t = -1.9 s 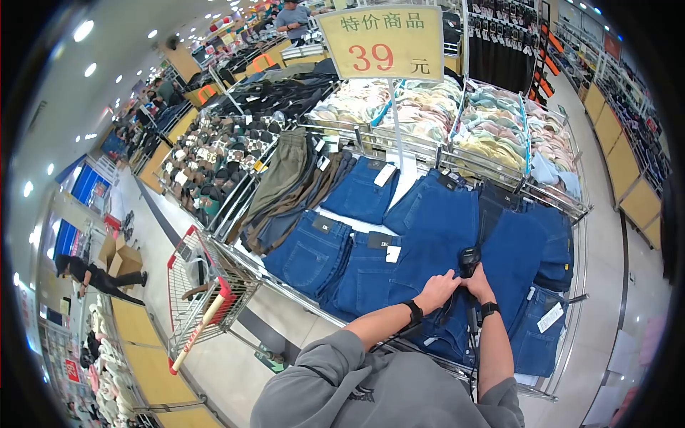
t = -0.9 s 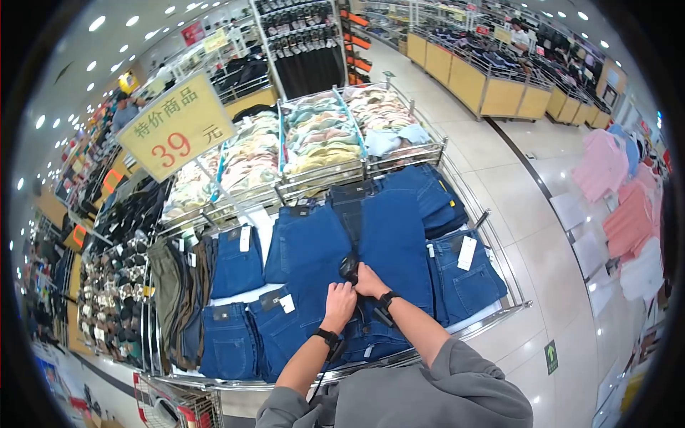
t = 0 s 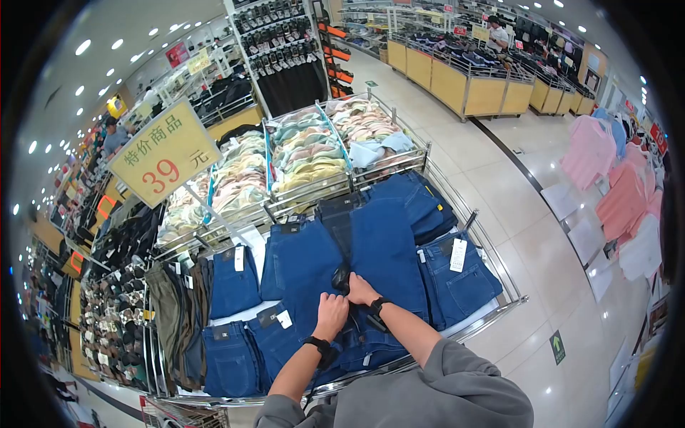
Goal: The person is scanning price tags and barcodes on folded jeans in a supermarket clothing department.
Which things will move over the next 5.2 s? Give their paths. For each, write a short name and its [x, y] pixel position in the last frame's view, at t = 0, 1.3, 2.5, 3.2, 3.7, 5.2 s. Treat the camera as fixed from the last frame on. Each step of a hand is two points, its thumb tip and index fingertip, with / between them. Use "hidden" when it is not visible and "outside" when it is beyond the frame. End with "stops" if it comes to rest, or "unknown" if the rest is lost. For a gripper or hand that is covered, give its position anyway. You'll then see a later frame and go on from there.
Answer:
left hand: [344, 306]/[342, 307] [336, 323]/[334, 321] [356, 325]/[350, 325] [352, 315]/[350, 309] [347, 316]/[346, 311] [346, 308]/[345, 306]

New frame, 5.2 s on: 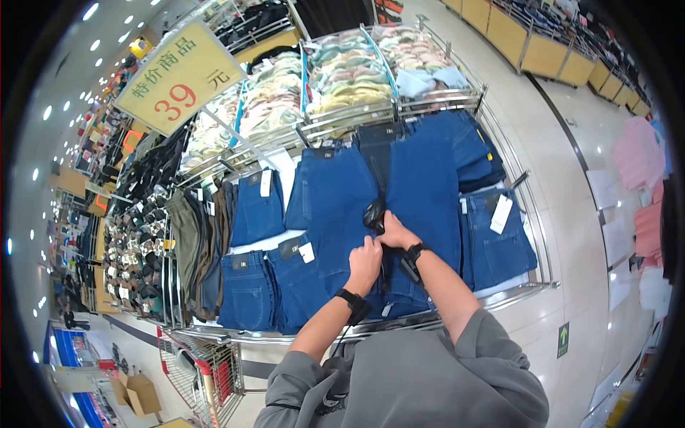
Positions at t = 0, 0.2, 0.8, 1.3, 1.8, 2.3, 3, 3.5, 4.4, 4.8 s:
left hand: [374, 251]/[374, 248] [378, 251]/[375, 249] [377, 253]/[375, 253] [377, 257]/[375, 257] [369, 259]/[367, 256] [366, 268]/[364, 264] [378, 261]/[378, 257] [373, 257]/[373, 255] [375, 257]/[376, 253] [373, 267]/[375, 263]

